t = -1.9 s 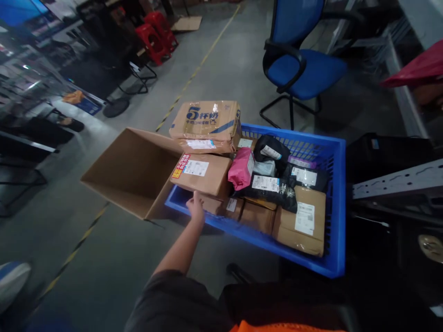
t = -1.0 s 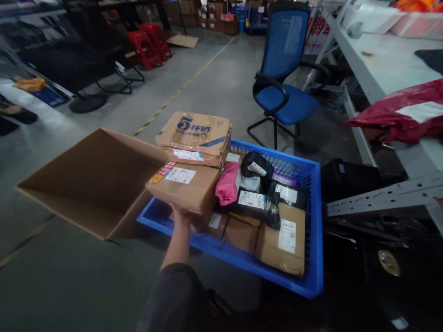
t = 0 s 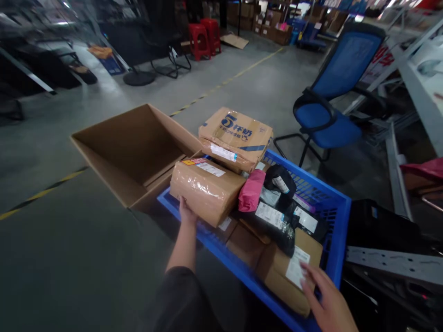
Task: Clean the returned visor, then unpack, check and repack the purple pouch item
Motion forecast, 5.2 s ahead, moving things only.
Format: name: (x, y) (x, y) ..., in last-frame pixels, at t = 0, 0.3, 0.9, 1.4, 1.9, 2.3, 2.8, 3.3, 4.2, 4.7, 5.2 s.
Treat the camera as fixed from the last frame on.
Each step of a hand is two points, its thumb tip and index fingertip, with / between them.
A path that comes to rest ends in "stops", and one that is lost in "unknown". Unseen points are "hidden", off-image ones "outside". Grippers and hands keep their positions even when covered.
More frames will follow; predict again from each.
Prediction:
taped cardboard box with red and yellow sticker: (206, 190) (202, 193) (267, 214) (328, 234) (331, 227) stops
flat brown box with white barcode label: (203, 210) (203, 210) (203, 210) (203, 210) (203, 210) (193, 205) (193, 200) (192, 199) hidden hidden (203, 208)
right hand: (300, 279)/(296, 264) (229, 214)/(228, 188) unknown

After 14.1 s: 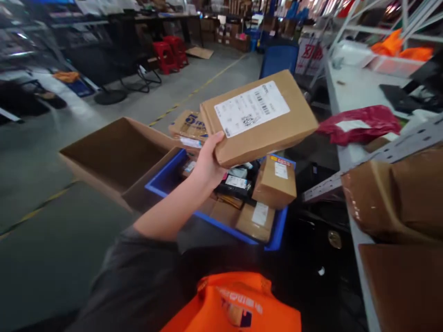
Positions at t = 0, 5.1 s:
flat brown box with white barcode label: (258, 118) (275, 235)

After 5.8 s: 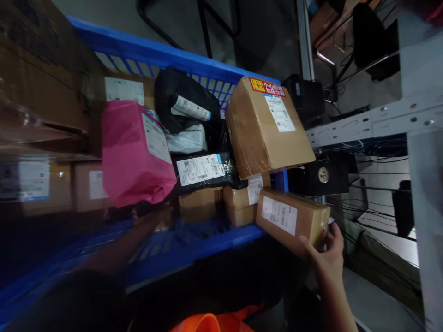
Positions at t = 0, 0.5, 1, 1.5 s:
flat brown box with white barcode label: (292, 221) (308, 232) (296, 224) (293, 222)
flat brown box with white shipping label: hidden (111, 244) (157, 240) (211, 235)
right hand: (301, 236)/(335, 226) (320, 246)/(353, 242) (301, 233)/(333, 225) (298, 233)/(327, 222)

